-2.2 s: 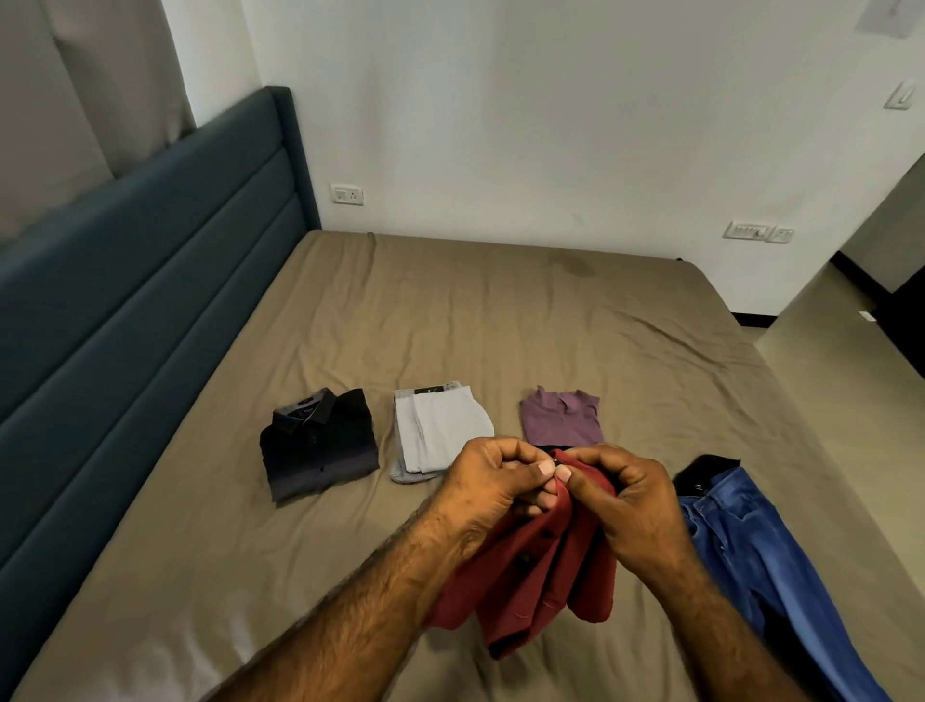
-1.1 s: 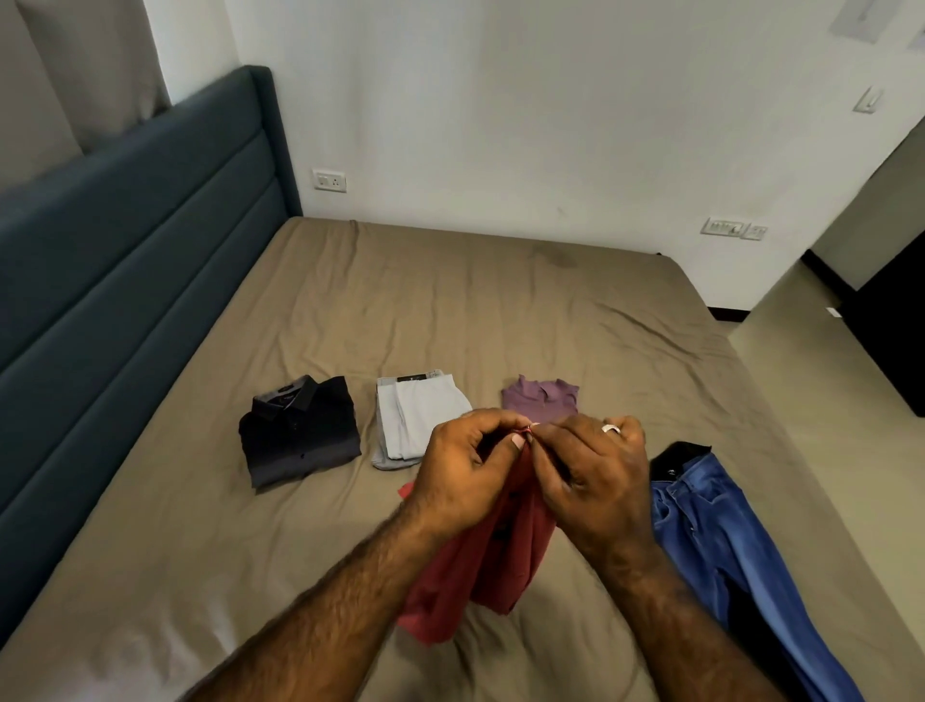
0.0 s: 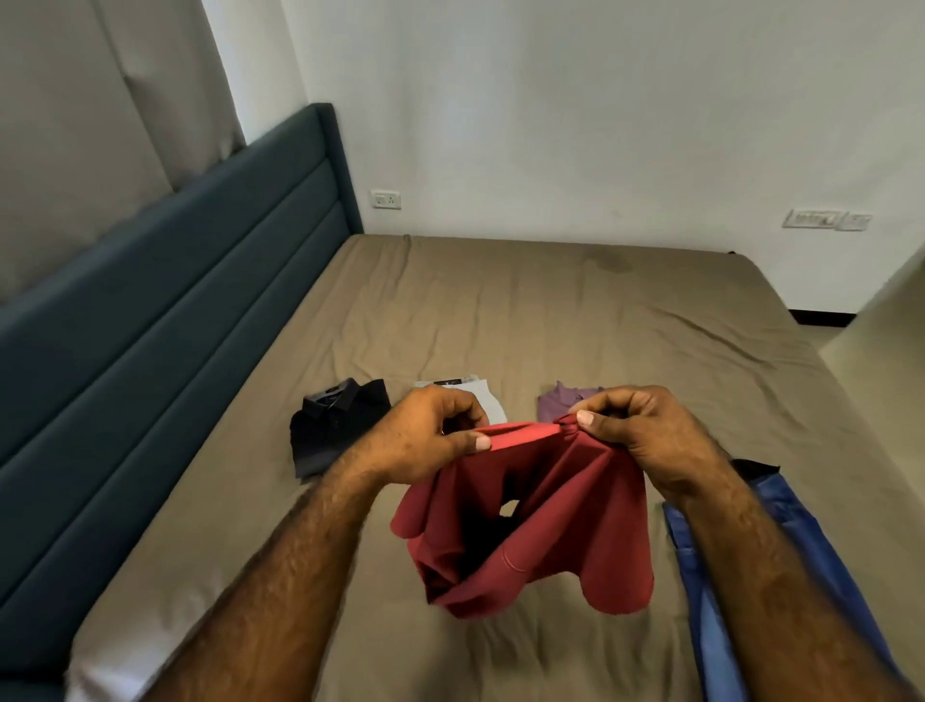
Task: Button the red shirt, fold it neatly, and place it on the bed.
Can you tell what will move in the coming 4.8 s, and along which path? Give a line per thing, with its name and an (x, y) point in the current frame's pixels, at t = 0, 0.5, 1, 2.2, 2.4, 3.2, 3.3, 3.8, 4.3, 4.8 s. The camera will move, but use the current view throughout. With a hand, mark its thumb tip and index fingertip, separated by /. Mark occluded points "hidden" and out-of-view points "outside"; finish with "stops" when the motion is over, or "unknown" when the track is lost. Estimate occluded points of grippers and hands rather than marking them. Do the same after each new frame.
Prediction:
red button-up shirt: (542, 514) (621, 524) (632, 545) (627, 546) (638, 548) (650, 571) (658, 578) (646, 572) (644, 577) (644, 581)
left hand: (485, 436)/(487, 430) (536, 459)/(540, 436) (530, 462)/(538, 450) (522, 446)/(524, 445) (540, 456)/(547, 457) (615, 452)/(621, 452) (615, 457)/(619, 451) (619, 455)/(614, 449) (614, 451)/(606, 449) (611, 456)/(613, 444)
right hand: (577, 421)/(572, 417) (639, 420)/(634, 418) (646, 462)/(671, 469) (659, 465)/(663, 468) (659, 451)/(660, 461) (641, 453)/(630, 444) (641, 456)/(634, 448) (639, 450)/(631, 441) (638, 454)/(626, 443) (632, 455)/(626, 445)

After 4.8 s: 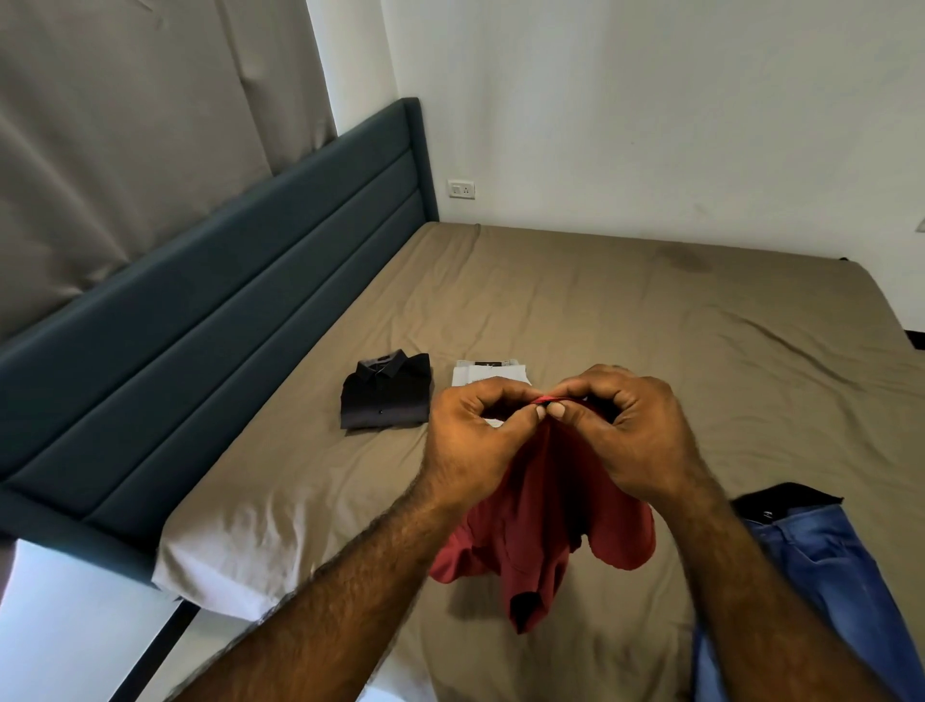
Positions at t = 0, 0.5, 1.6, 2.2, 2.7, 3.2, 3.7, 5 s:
red button-up shirt: (542, 514) (538, 506) (545, 481) (575, 473) (577, 470) (566, 470) (562, 479) (622, 473)
left hand: (537, 404)/(539, 394) (530, 398)/(533, 389) (557, 395)/(528, 373) (495, 365)/(502, 358) (473, 347)/(463, 347) (458, 353)/(443, 349) (490, 372)/(477, 362) (567, 363)/(577, 360)
right hand: (556, 406)/(549, 395) (552, 396)/(547, 387) (557, 345)/(558, 369) (624, 400)/(650, 408) (640, 393)/(658, 410) (655, 388)/(664, 408) (628, 401)/(624, 417) (677, 356)/(670, 361)

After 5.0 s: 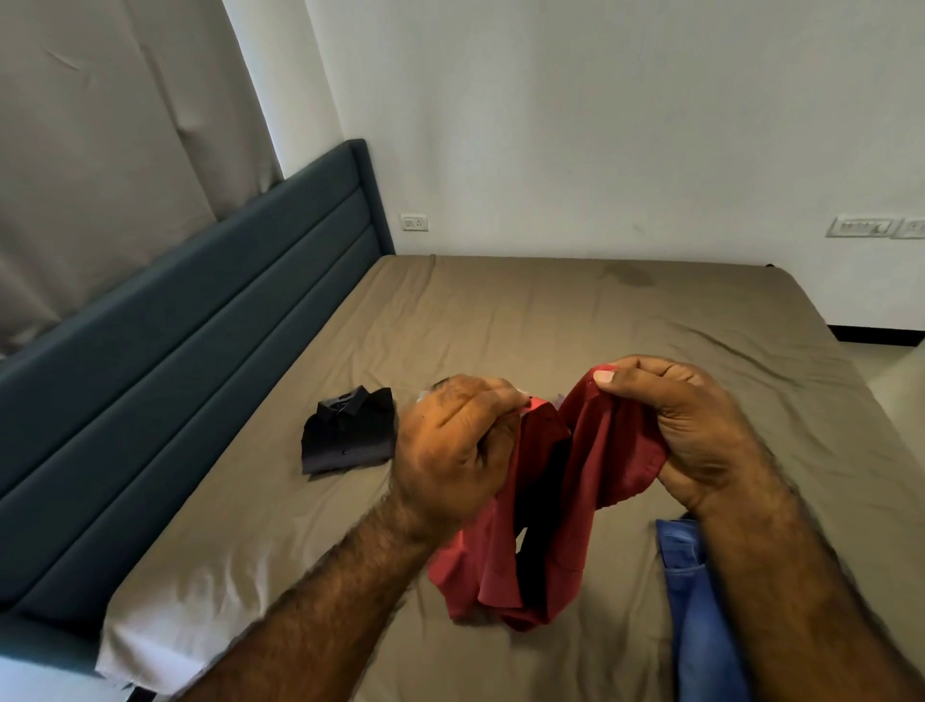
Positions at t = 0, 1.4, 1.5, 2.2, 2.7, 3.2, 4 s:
red button-up shirt: (556, 499) (528, 486) (523, 490) (520, 506) (524, 503) (534, 486) (565, 506)
left hand: (497, 395)/(506, 392) (465, 374)/(475, 368) (468, 370)/(481, 373) (495, 380)/(497, 371) (509, 380)/(503, 378) (523, 359)/(544, 363) (564, 368)/(571, 366)
right hand: (598, 380)/(593, 385) (550, 357)/(539, 378) (542, 357)/(527, 378) (547, 372)/(522, 370) (542, 379)/(528, 372) (564, 363)/(548, 364) (596, 371)/(589, 360)

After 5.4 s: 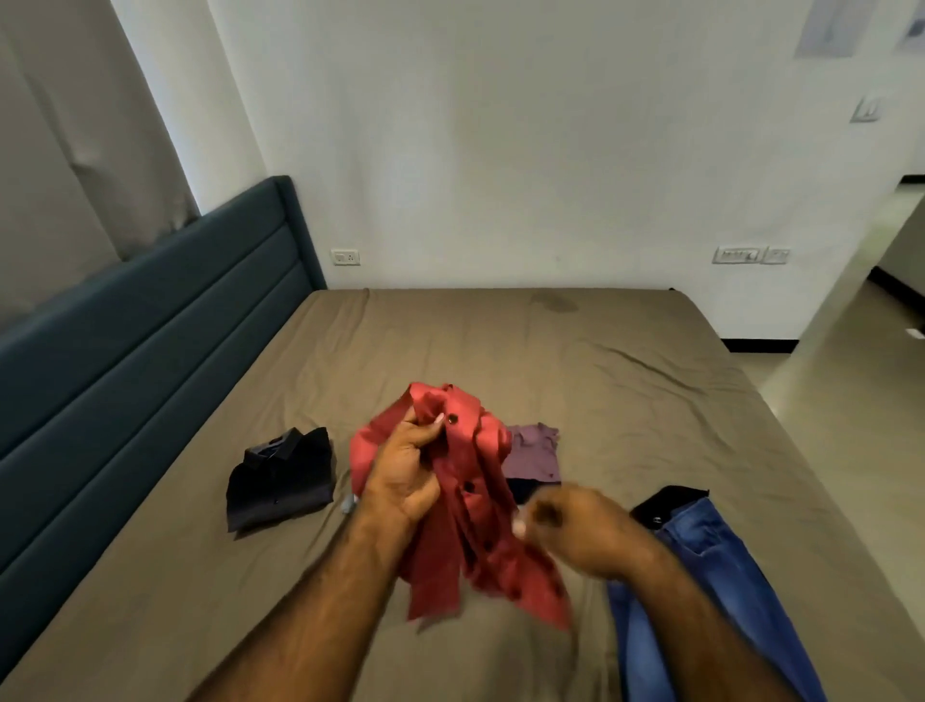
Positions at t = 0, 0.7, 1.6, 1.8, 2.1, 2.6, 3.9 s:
red button-up shirt: (460, 492) (440, 484) (448, 547) (417, 557) (321, 597) (238, 592) (214, 599)
left hand: (452, 431)/(457, 404) (441, 477)/(448, 461) (413, 450)/(421, 452) (356, 421)/(354, 429) (318, 419)/(305, 433) (233, 413)/(267, 431) (142, 367)/(137, 419)
right hand: (499, 535)/(524, 540) (512, 432)/(510, 454) (429, 425)/(440, 414) (475, 457)/(490, 420) (413, 428)/(425, 448) (315, 444)/(334, 484) (360, 415)/(341, 416)

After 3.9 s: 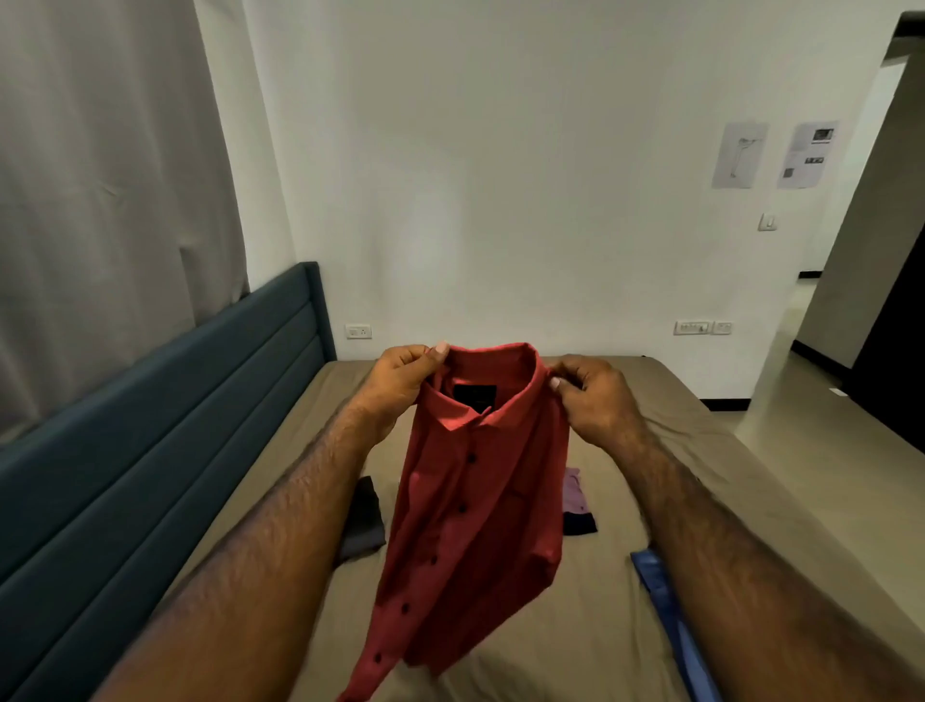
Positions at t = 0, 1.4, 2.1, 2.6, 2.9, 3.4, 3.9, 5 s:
red button-up shirt: (481, 499) (572, 440) (564, 411) (569, 436) (568, 450) (562, 585) (539, 435) (627, 466)
left hand: (447, 345)/(442, 377) (433, 304)/(434, 310) (426, 311)/(438, 307) (430, 334)/(428, 333) (434, 329)/(435, 331) (432, 531)/(432, 535) (431, 377)/(435, 376) (559, 344)/(550, 349)
right hand: (556, 379)/(545, 380) (677, 315)/(676, 319) (690, 303)/(686, 311) (673, 334)/(678, 340) (669, 324)/(659, 315) (637, 490)/(634, 487) (650, 376)/(639, 376) (738, 417)/(734, 418)

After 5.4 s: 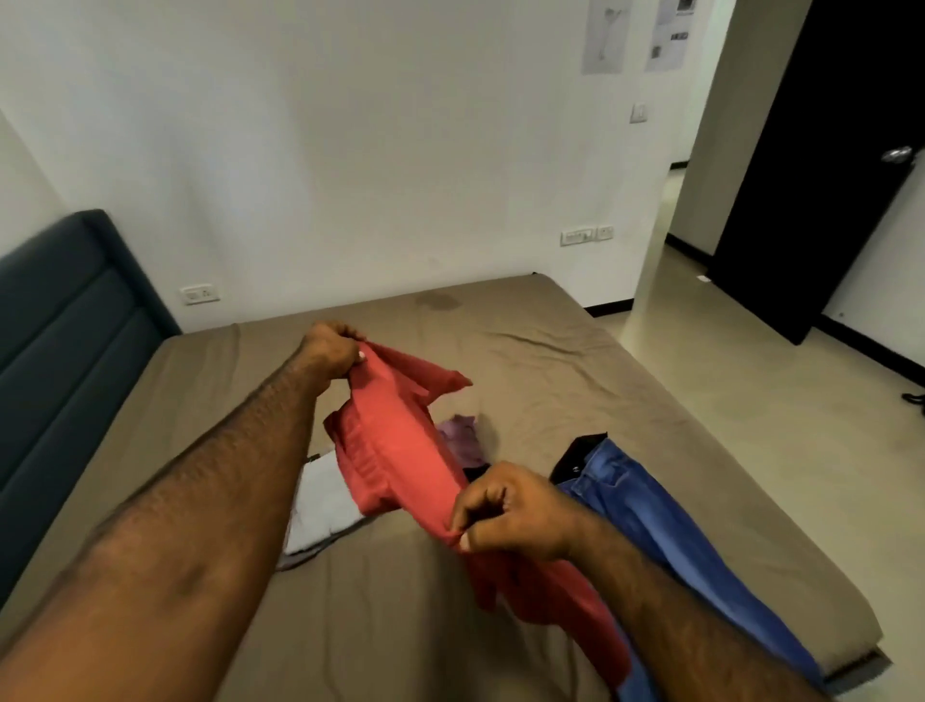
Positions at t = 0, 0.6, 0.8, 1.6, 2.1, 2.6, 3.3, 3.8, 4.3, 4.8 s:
red button-up shirt: (419, 463) (276, 615) (268, 636) (290, 648) (294, 650) (281, 636) (229, 594) (272, 510) (285, 514) (128, 576)
left hand: (352, 362)/(361, 349) (180, 610)/(174, 607) (233, 686)/(232, 690) outside/(356, 701) outside (193, 696)/(187, 699) (133, 541)/(134, 525) (155, 454)/(165, 434) (115, 429)/(131, 434) (54, 365)/(63, 347)
right hand: (461, 547)/(448, 542) outside (311, 691)/(322, 697) outside/(386, 694) (404, 670)/(409, 644) (257, 663)/(253, 650) (216, 526)/(244, 503) (307, 451)/(304, 422) (291, 460)/(324, 453) (162, 552)/(184, 560)

